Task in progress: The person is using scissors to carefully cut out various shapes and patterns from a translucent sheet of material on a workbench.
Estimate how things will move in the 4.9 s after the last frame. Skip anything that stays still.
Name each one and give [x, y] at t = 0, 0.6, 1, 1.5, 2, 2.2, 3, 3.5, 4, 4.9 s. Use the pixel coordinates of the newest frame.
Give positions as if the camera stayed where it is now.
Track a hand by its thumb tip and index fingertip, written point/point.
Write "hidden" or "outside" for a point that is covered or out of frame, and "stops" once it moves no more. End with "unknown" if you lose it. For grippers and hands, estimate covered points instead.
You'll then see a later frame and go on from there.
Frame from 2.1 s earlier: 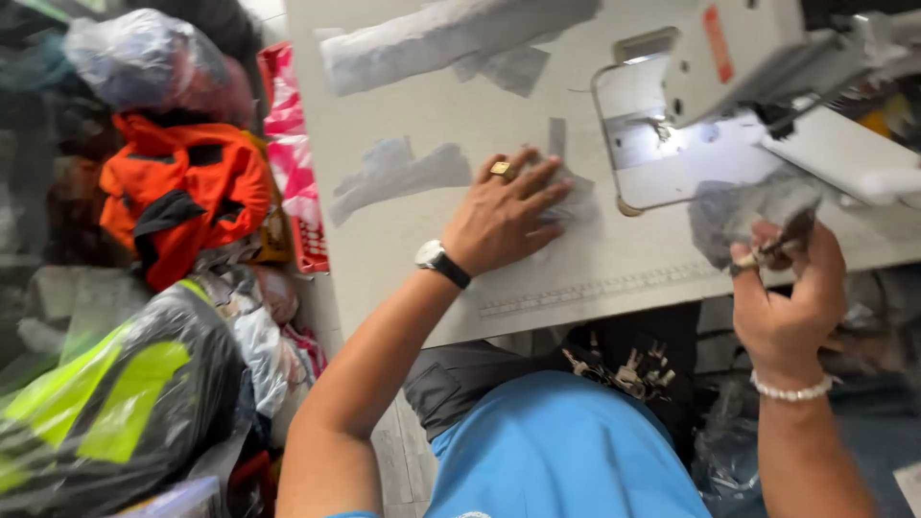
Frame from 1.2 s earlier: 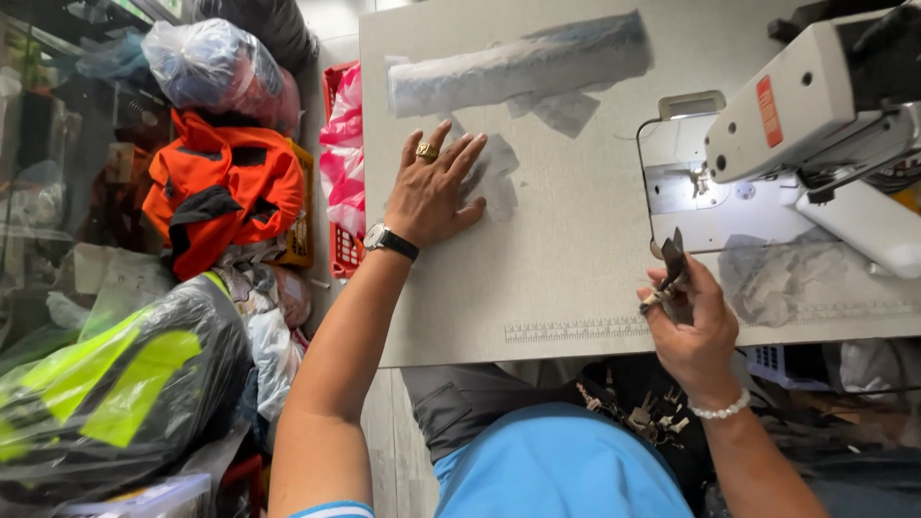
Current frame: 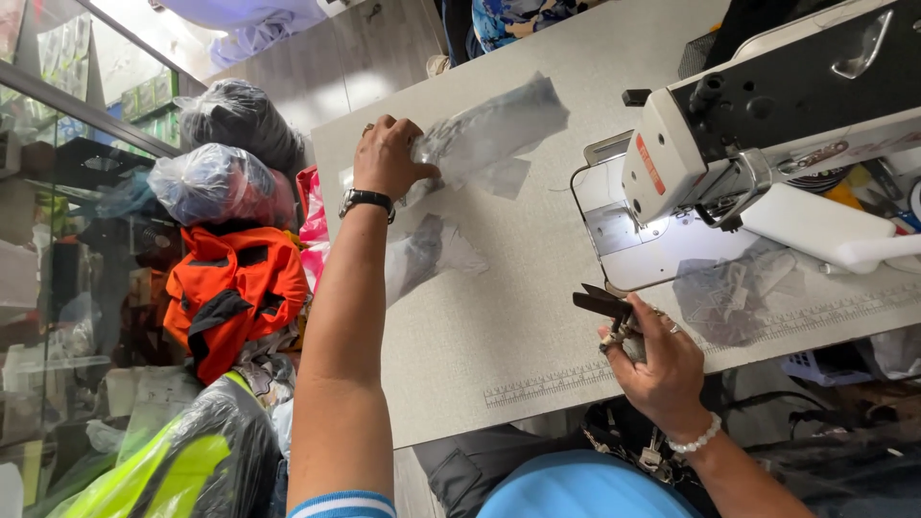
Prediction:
scissors with wrapped handles: [616, 317] [618, 313] [633, 321] [562, 423] [571, 418] [567, 423] [577, 429] [571, 436] [566, 430] [569, 423]
translucent printed film sheet: [468, 137] [464, 139] [440, 196] [463, 357] [486, 363] [498, 373] [521, 409] [524, 388] [520, 398] [553, 393]
left hand: [436, 172]/[416, 135] [424, 147]/[418, 129] [426, 258]/[377, 194] [453, 360]/[449, 329] [460, 384]/[469, 350] [469, 394]/[485, 361] [486, 422]/[525, 401] [488, 412]/[511, 371] [499, 390]/[497, 332] [522, 403]/[524, 333]
right hand: [610, 335]/[633, 301] [608, 335]/[634, 302] [608, 350]/[640, 303] [588, 483]/[558, 417] [605, 471]/[566, 411] [601, 475]/[559, 416] [622, 476]/[574, 421] [607, 480]/[560, 428] [583, 482]/[552, 428] [585, 480]/[563, 437]

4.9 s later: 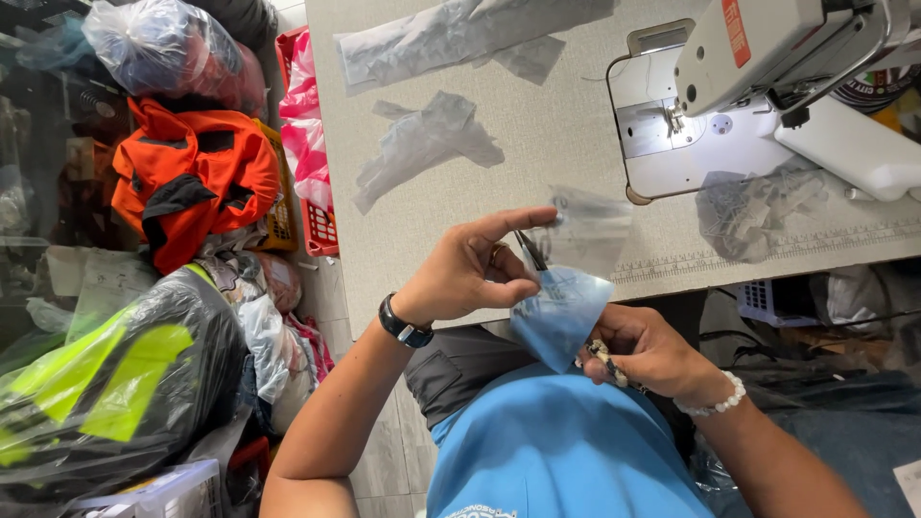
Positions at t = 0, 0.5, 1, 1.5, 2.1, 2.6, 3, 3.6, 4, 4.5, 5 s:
scissors with wrapped handles: [573, 317] [641, 249] [688, 224] [647, 215] [661, 176] [664, 170] [585, 293] [593, 287] [598, 286] [590, 279] [583, 268]
translucent printed film sheet: [568, 281] [574, 231] [635, 237] [593, 240] [599, 206] [540, 158] [508, 109] [545, 117] [565, 131] [565, 138] [567, 166]
left hand: [534, 289]/[545, 217] [552, 243]/[533, 175] [590, 174]/[582, 149] [584, 225]/[592, 182] [513, 228]/[524, 197] [529, 198]/[520, 153] [515, 182]/[497, 122] [534, 199]/[524, 139] [551, 210]/[548, 152] [555, 217]/[552, 158] [562, 229]/[547, 157]
right hand: [583, 369]/[563, 331] [590, 311]/[625, 239] [642, 272]/[687, 221] [602, 276]/[639, 212] [616, 239]/[651, 175] [614, 242]/[651, 173] [585, 367]/[572, 288] [597, 348]/[584, 284] [613, 359]/[576, 279] [594, 348]/[577, 277] [592, 345]/[578, 274]

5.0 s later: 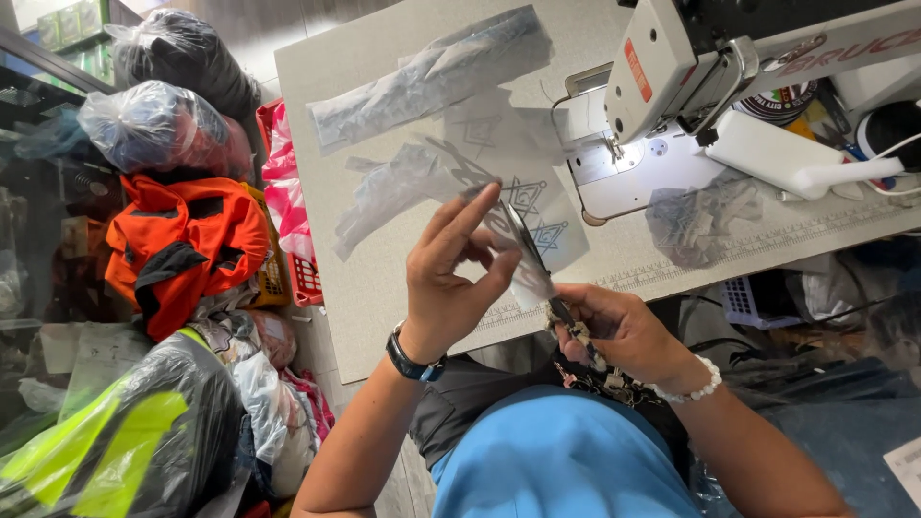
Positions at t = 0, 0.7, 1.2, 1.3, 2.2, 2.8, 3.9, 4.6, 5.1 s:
scissors with wrapped handles: [547, 285] [553, 270] [610, 267] [624, 269] [592, 311] [569, 303] [564, 286] [585, 318] [561, 327]
translucent printed film sheet: [511, 194] [520, 205] [592, 224] [609, 230] [504, 243] [474, 218] [523, 238] [514, 266] [511, 273]
left hand: [516, 250]/[491, 188] [527, 241]/[501, 211] [603, 255]/[581, 231] [616, 259]/[594, 236] [494, 263]/[496, 193] [479, 236]/[444, 164] [532, 280]/[501, 201] [495, 278]/[475, 215] [488, 265]/[500, 225]
right hand: [564, 355]/[544, 291] [552, 339]/[542, 278] [597, 314]/[597, 278] [606, 308]/[607, 277] [614, 371]/[587, 307] [576, 371]/[556, 301] [558, 352]/[556, 289] [599, 373]/[579, 311] [588, 385]/[561, 330]

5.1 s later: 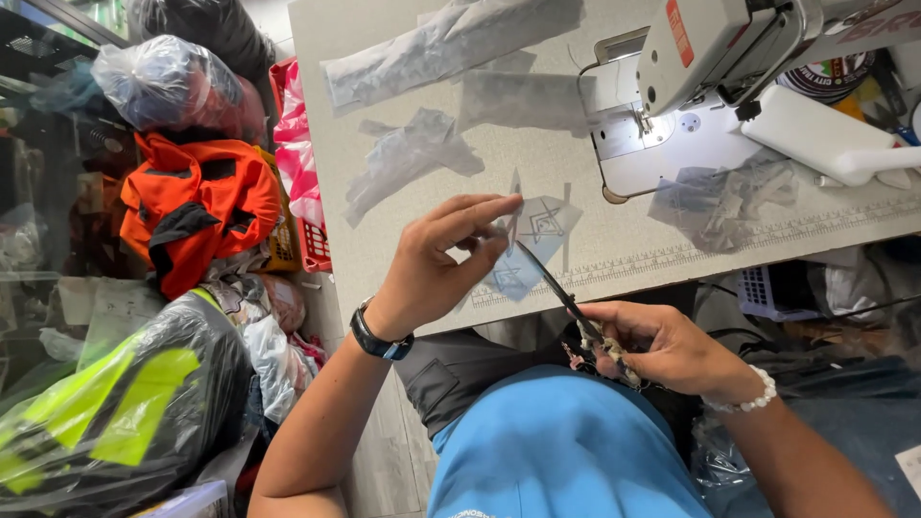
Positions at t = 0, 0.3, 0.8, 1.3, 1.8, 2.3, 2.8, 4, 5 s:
scissors with wrapped handles: [573, 308] [569, 299] [568, 294] [559, 287] [548, 279] [621, 263] [687, 243] [594, 259] [595, 249]
translucent printed film sheet: [525, 248] [523, 271] [542, 267] [555, 260] [546, 270] [619, 262] [607, 225] [446, 213] hidden
left hand: [501, 239]/[518, 196] [528, 250]/[535, 200] [533, 251]/[533, 195] [539, 243]/[528, 192] [530, 251]/[516, 208] [611, 232]/[607, 189] [595, 193]/[598, 172] [432, 193]/[416, 157] [505, 111]/[447, 71]
right hand: [596, 368]/[572, 311] [586, 366]/[562, 300] [579, 364]/[560, 301] [565, 356]/[556, 305] [542, 328]/[544, 314] [598, 303]/[608, 301] [666, 278]/[670, 254] [602, 318]/[594, 265] [592, 303]/[587, 263]

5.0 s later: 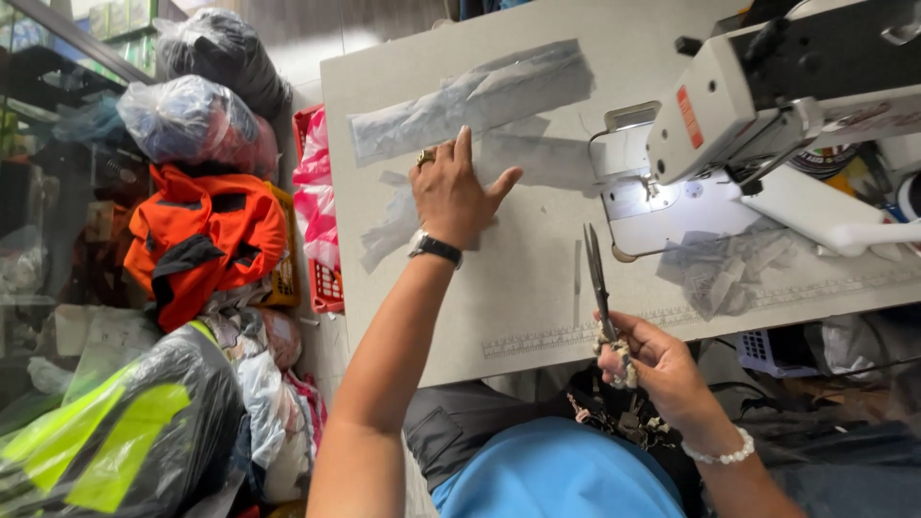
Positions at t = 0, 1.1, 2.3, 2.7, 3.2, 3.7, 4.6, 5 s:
scissors with wrapped handles: [603, 305] [629, 239] [568, 349] [563, 338] [562, 340] [574, 325] [626, 310] [672, 296]
translucent printed film half-sheet: [540, 158] [524, 262] [500, 232] [514, 234] [519, 251] [519, 242] [602, 251] [590, 251]
left hand: [518, 171]/[464, 132] [509, 254]/[460, 144] [512, 292]/[507, 233] [518, 299]/[517, 239] [531, 315]/[520, 246] [554, 285]/[531, 247] [627, 284]/[604, 250] [611, 285]/[605, 255]
right hand: [600, 359]/[594, 317] [588, 297]/[627, 226] [582, 420]/[565, 347] [577, 414]/[564, 346] [567, 413]/[556, 342] [568, 391]/[564, 327] [608, 356]/[612, 322] [658, 324]/[654, 308]

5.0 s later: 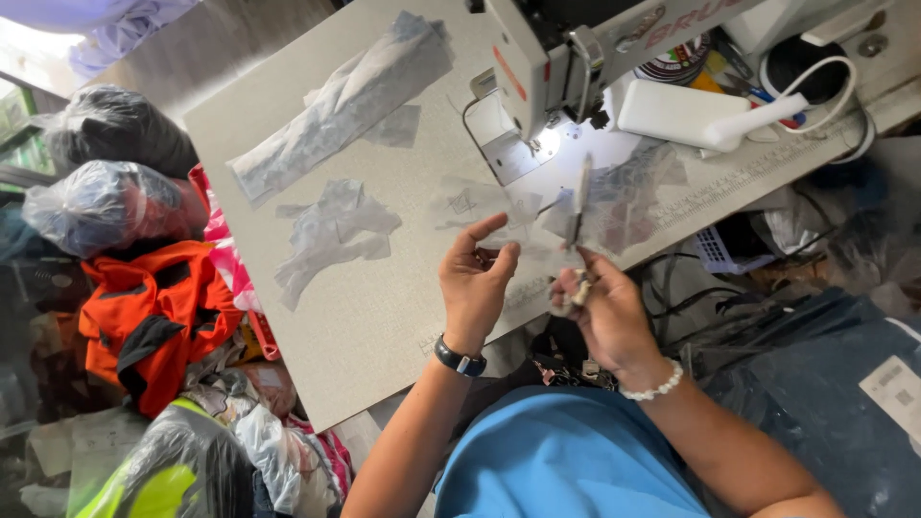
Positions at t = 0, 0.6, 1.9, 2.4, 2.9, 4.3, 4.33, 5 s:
scissors with wrapped handles: [576, 237] [519, 311] [499, 311] [499, 322] [494, 325] [473, 316] [475, 315] [487, 298]
translucent printed film half-sheet: [486, 219] [396, 256] [394, 267] [399, 286] [415, 291] [447, 295] [448, 291] [452, 282]
left hand: [512, 246]/[499, 218] [410, 286]/[398, 239] [394, 281]/[365, 231] [392, 294]/[367, 238] [416, 305]/[388, 245] [441, 304]/[395, 243] [442, 304]/[391, 241] [442, 301]/[402, 249]
right hand: [568, 268]/[565, 254] [549, 366]/[515, 305] [523, 367]/[502, 308] [536, 378]/[504, 323] [525, 387]/[492, 323] [497, 379]/[481, 347] [496, 377]/[480, 342] [506, 364]/[490, 309]

